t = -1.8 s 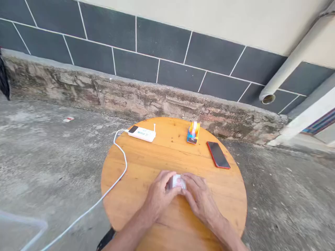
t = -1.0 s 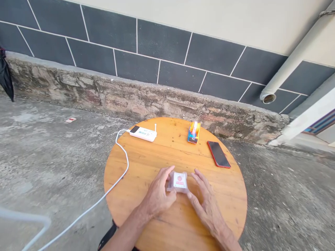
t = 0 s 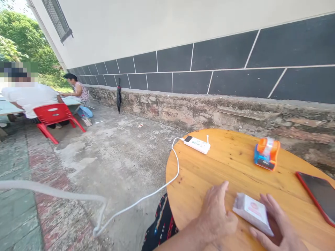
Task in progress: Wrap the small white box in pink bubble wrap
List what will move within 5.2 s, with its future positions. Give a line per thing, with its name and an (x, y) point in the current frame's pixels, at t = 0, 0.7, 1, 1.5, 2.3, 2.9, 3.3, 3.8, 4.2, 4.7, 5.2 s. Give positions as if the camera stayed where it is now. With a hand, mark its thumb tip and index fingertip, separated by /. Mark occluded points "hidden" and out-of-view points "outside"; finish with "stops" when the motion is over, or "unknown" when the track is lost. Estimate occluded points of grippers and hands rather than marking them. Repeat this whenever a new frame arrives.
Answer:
small white box with red logo: (253, 211) (253, 211) (253, 211) (253, 211) (244, 198) (240, 191) (246, 193) (246, 193) (247, 193) (249, 198) (255, 208)
pink bubble wrap sheet: (252, 213) (252, 213) (252, 213) (252, 213) (245, 200) (240, 192) (247, 194) (247, 194) (247, 194) (249, 199) (254, 209)
left hand: (228, 216)/(225, 182) (216, 187)/(215, 179) (219, 192)/(220, 186) unknown
right hand: (251, 222)/(263, 194) (295, 218)/(287, 205) (296, 219)/(288, 206) (287, 219)/(282, 205) (252, 215)/(251, 181) (248, 207)/(249, 179) (271, 207)/(274, 177) (318, 196)/outside (288, 196)/(285, 187) (255, 213)/(251, 182) (266, 226)/(252, 187)

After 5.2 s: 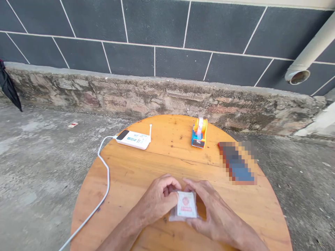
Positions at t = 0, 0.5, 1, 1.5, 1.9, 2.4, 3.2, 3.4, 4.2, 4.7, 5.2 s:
small white box with red logo: (186, 204) (187, 206) (186, 206) (186, 208) (188, 208) (188, 213) outside outside outside outside outside
pink bubble wrap sheet: (184, 207) (186, 208) (185, 209) (187, 211) (188, 208) (189, 209) (185, 228) (184, 228) (181, 225) (184, 230) (190, 221)
left hand: (174, 196)/(181, 193) (175, 196)/(183, 192) (176, 193)/(182, 190) (177, 199)/(184, 195) (181, 201)/(185, 190) (184, 214)/(187, 173) (189, 216)/(191, 179) (187, 207)/(190, 179) (179, 187)/(177, 193) (176, 180)/(171, 191) (170, 175)/(169, 182)
right hand: (195, 218)/(183, 180) (191, 226)/(186, 184) (194, 203)/(193, 201) (194, 197)/(192, 200) (196, 193)/(195, 197) (197, 192)/(197, 199) (209, 182)/(208, 187) (208, 179)/(207, 185) (203, 170)/(203, 176) (197, 198)/(202, 212) (216, 192)/(218, 203)

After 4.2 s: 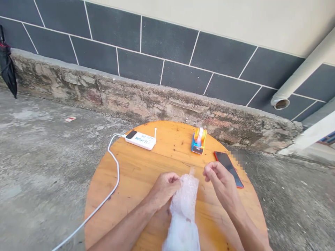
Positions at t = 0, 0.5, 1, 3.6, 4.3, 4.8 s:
small white box with red logo: (182, 238) (174, 244) (182, 232) (182, 232) (237, 220) (240, 220)
pink bubble wrap sheet: (184, 213) (187, 215) (190, 210) (183, 204) (182, 215) (177, 213)
left hand: (183, 182)/(181, 187) (181, 176)/(176, 185) (176, 172)/(175, 178) (161, 180)/(167, 172) (161, 182)/(168, 171) (162, 179)/(168, 170)
right hand: (204, 168)/(204, 174) (198, 191)/(201, 203) (212, 189)/(213, 199) outside (240, 227)/(240, 203) outside/(202, 222)

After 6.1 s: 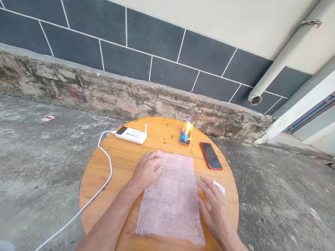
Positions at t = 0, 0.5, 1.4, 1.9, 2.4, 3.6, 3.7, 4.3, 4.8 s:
left hand: (159, 166)/(163, 163) (161, 179)/(166, 177) (160, 180)/(165, 175) (160, 174)/(165, 169) (161, 179)/(167, 169) (164, 219)/(172, 204) (164, 219)/(172, 204) (160, 221)/(169, 210) (148, 219)/(157, 209)
right hand: (201, 196)/(197, 183) (179, 198)/(178, 182) (174, 172)/(175, 162) (174, 171)/(176, 162) (178, 170)/(178, 161) (179, 175)/(178, 164) (179, 182)/(176, 169) (229, 213)/(227, 197) (217, 198)/(220, 182)

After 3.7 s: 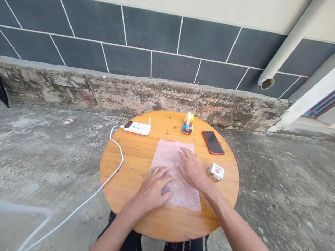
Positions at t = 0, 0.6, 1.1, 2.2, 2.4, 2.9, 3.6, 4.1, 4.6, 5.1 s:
small white box with red logo: (216, 172) (216, 172) (215, 172) (172, 170) (173, 169) (173, 170) (173, 170) (174, 168) (175, 168) (174, 171)
pink bubble wrap sheet: (175, 174) (175, 174) (175, 174) (175, 174) (175, 174) (175, 174) (174, 167) (174, 168) (174, 167) (175, 162)
left hand: (168, 193)/(174, 182) (164, 194)/(171, 185) (154, 192)/(161, 186) (154, 193)/(161, 186) (154, 193)/(161, 186) (154, 194)/(161, 186) (162, 188)/(169, 188) (163, 187)/(169, 191) (165, 181)/(171, 185) (172, 165)/(174, 167)
right hand: (180, 164)/(177, 154) (227, 188)/(225, 176) (216, 176)/(219, 163) (174, 175)/(173, 162) (175, 175)/(174, 163) (182, 184)/(179, 170) (188, 192)/(185, 196) (178, 174)/(173, 159) (181, 171)/(178, 157) (192, 166)/(189, 158)

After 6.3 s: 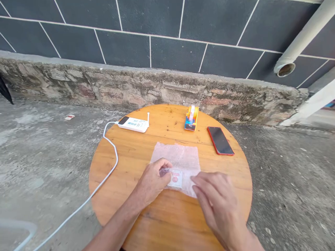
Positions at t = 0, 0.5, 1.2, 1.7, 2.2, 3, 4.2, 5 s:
pink bubble wrap sheet: (177, 169) (173, 166) (171, 166) (172, 166) (171, 165) (176, 164) (178, 168) (180, 175)
left hand: (169, 175)/(171, 171) (159, 173)/(162, 170) (151, 181)/(150, 183) (157, 177)/(153, 176) (159, 176)/(158, 179) (162, 177)/(164, 182) (166, 190)/(171, 189) (165, 188)/(169, 193)
right hand: (195, 185)/(188, 177) (183, 184)/(173, 185) (181, 182)/(172, 181) (180, 182)/(172, 182) (179, 183)/(169, 180) (173, 186)/(165, 184) (179, 190)/(168, 170) (192, 195)/(192, 187)

